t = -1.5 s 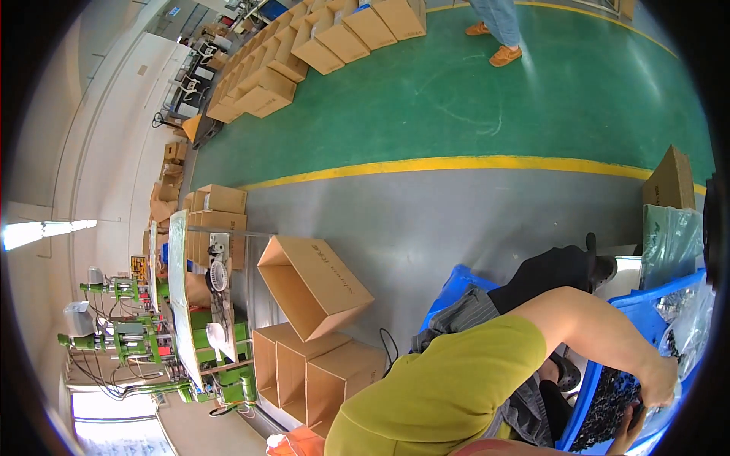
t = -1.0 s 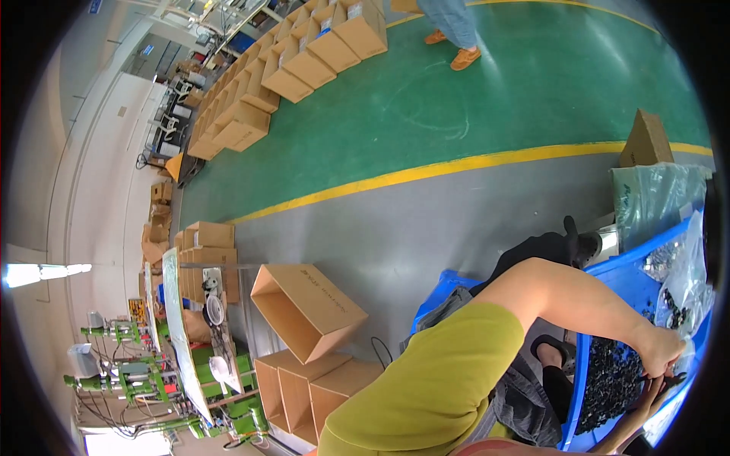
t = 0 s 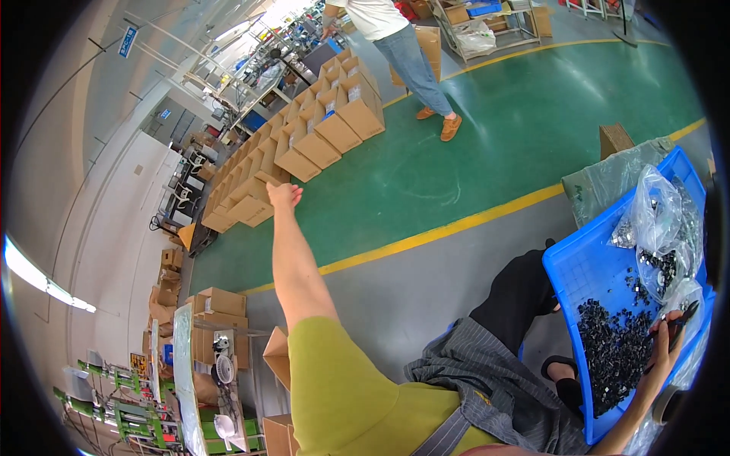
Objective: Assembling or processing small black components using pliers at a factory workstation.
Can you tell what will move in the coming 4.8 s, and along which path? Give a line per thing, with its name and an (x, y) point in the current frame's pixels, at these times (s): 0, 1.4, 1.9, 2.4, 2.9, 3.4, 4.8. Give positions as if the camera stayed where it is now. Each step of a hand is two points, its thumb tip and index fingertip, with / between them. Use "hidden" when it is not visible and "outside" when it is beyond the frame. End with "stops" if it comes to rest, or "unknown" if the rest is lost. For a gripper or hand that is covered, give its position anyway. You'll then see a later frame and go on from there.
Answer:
black-handled cutting pliers: (678, 325) (687, 345) (689, 332) (689, 328) hidden (686, 353) (640, 329)
left hand: (288, 185)/(270, 179) (683, 259)/(685, 252) (375, 124)/(355, 114) (402, 116)/(398, 121) (691, 317)/(686, 310) (675, 337)/(674, 323) (651, 290)/(651, 296)
right hand: (667, 324)/(671, 313) (683, 338)/(689, 328) (682, 326)/(688, 316) (682, 322)/(688, 312) unknown

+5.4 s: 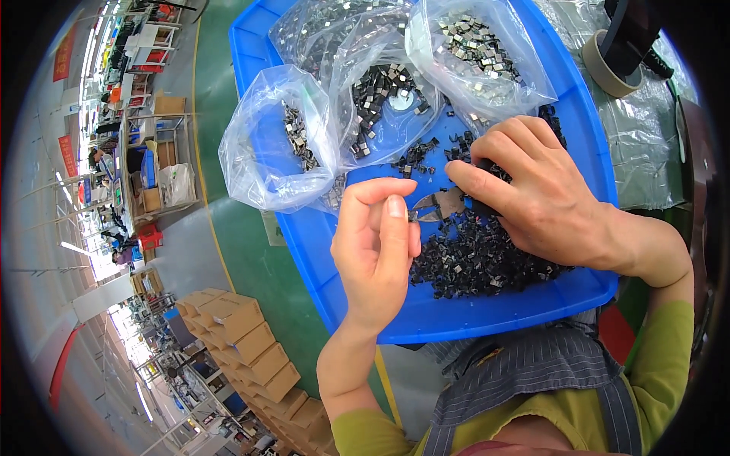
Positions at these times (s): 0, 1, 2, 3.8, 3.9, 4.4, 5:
left hand: (397, 198)/(407, 186) (399, 210)/(410, 195) (401, 196)/(418, 187) (422, 221)/(401, 189) (419, 219)/(402, 188) (409, 212)/(402, 182) (422, 217)/(403, 185)
right hand: (501, 191)/(462, 168) (493, 198)/(456, 174) (490, 201)/(456, 179) (493, 197)/(468, 178) (492, 209)/(472, 188) (487, 198)/(463, 176) (498, 187)/(464, 163)

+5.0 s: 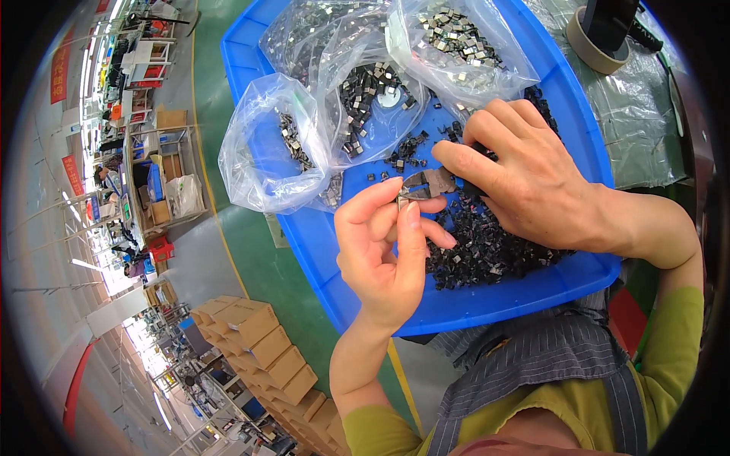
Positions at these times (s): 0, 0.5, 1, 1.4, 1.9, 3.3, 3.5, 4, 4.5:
black-handled cutting pliers: (455, 181) (459, 201) (457, 182) (461, 196) (459, 202) (458, 183) (458, 183) (461, 206) (462, 205)
left hand: (410, 207)/(389, 177) (399, 209)/(392, 180) (413, 207)/(392, 178) (410, 214)/(393, 182) (395, 211)/(388, 182) (407, 204)/(394, 179) (414, 205)/(398, 178) (395, 212)/(393, 185) (397, 214)/(385, 175)
right hand: (488, 173)/(449, 151) (472, 215)/(458, 194) (491, 177)/(456, 157) (486, 202)/(460, 177) (463, 224)/(442, 193) (484, 181)/(452, 161) (491, 179)/(455, 157) (471, 234)/(457, 212) (473, 232)/(454, 213)

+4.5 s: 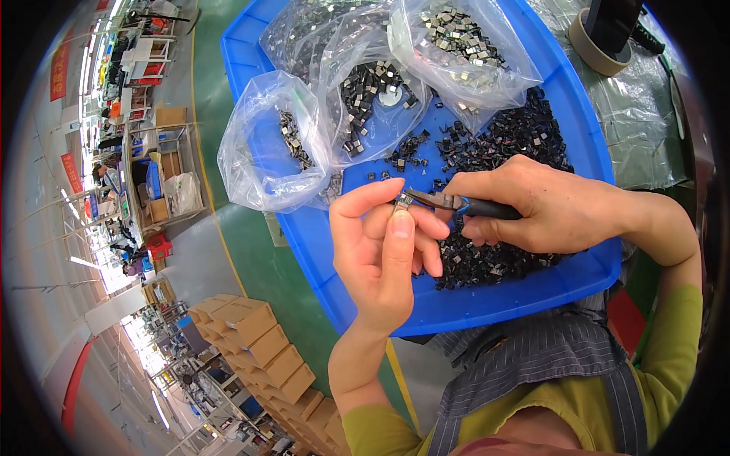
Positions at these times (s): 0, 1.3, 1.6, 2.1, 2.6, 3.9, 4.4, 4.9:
black-handled cutting pliers: (464, 205) (464, 203) (473, 151) (471, 193) (470, 164) (499, 233) (511, 231) (513, 206)
small black and silver component: (403, 202) (412, 199) (415, 222) (418, 210) (460, 215) hidden hidden hidden
left hand: (399, 214)/(387, 174) (419, 206)/(422, 209) (405, 214)/(403, 203) (407, 212)/(406, 190) (449, 220)/(448, 202) (422, 72)/(421, 67) (357, 106)/(355, 98) (367, 102)/(364, 91)
right hand: (475, 233)/(455, 213) (470, 233)/(463, 214) (473, 186)/(470, 176) (477, 227)/(468, 204) (472, 210)/(478, 214) (510, 242)/(500, 218) (519, 242)/(513, 217) (517, 226)/(506, 201)

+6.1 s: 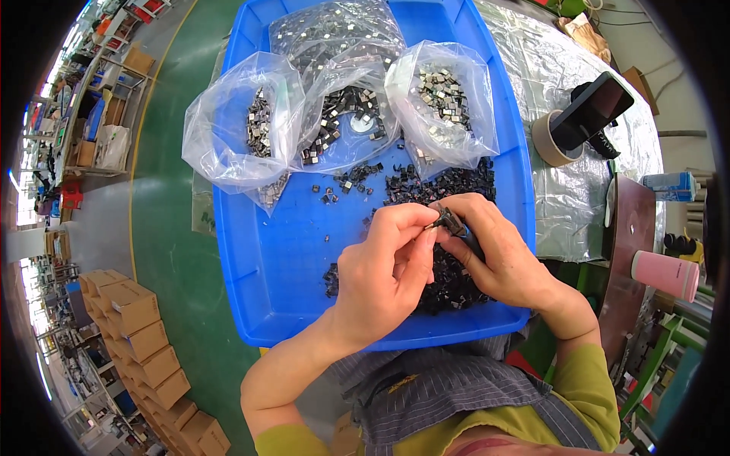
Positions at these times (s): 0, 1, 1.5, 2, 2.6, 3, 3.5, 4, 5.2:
black-handled cutting pliers: (460, 230) (459, 230) (457, 226) (462, 241) (454, 257) (447, 254) (443, 248) (445, 249) (442, 239)
small black and silver component: (433, 225) (434, 218) (436, 215) (436, 228) (422, 241) (421, 240) (419, 232) (417, 241) (400, 229)
left hand: (427, 235)/(424, 212) (430, 229)/(429, 209) (431, 225)/(430, 205) (430, 241)/(450, 214) (417, 245)/(411, 214) (409, 237)/(402, 224) (411, 230)/(403, 220) (409, 238)/(413, 232) (386, 215)/(397, 213)
right hand: (448, 242)/(442, 209) (444, 245)/(442, 209) (445, 242)/(447, 213) (442, 254)/(449, 231) (446, 284)/(444, 277) (441, 278)/(441, 261) (437, 274)/(439, 251) (440, 276)/(442, 267) (449, 245)/(446, 224)

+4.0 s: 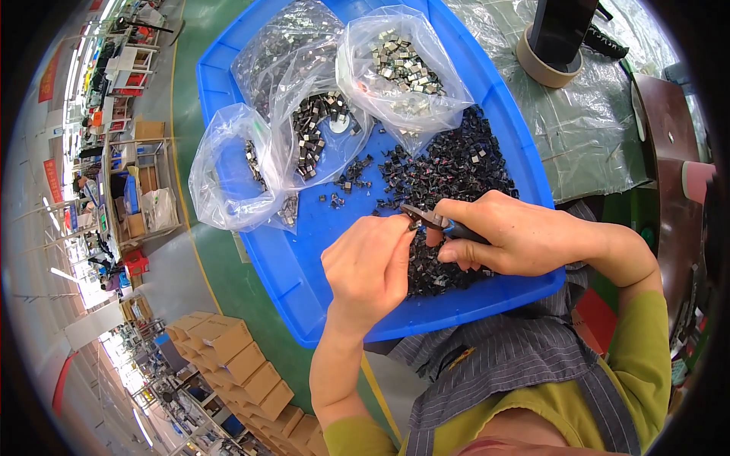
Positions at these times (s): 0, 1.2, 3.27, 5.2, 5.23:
small black and silver component: (413, 226) (386, 221) (393, 227) stops
left hand: (405, 224)/(404, 218) (367, 213)/(379, 207) (379, 226)/(389, 212) stops
right hand: (444, 255)/(451, 243) (459, 215)/(444, 197) (465, 212)/(441, 189) (463, 212)/(432, 177) (463, 212)/(432, 177)

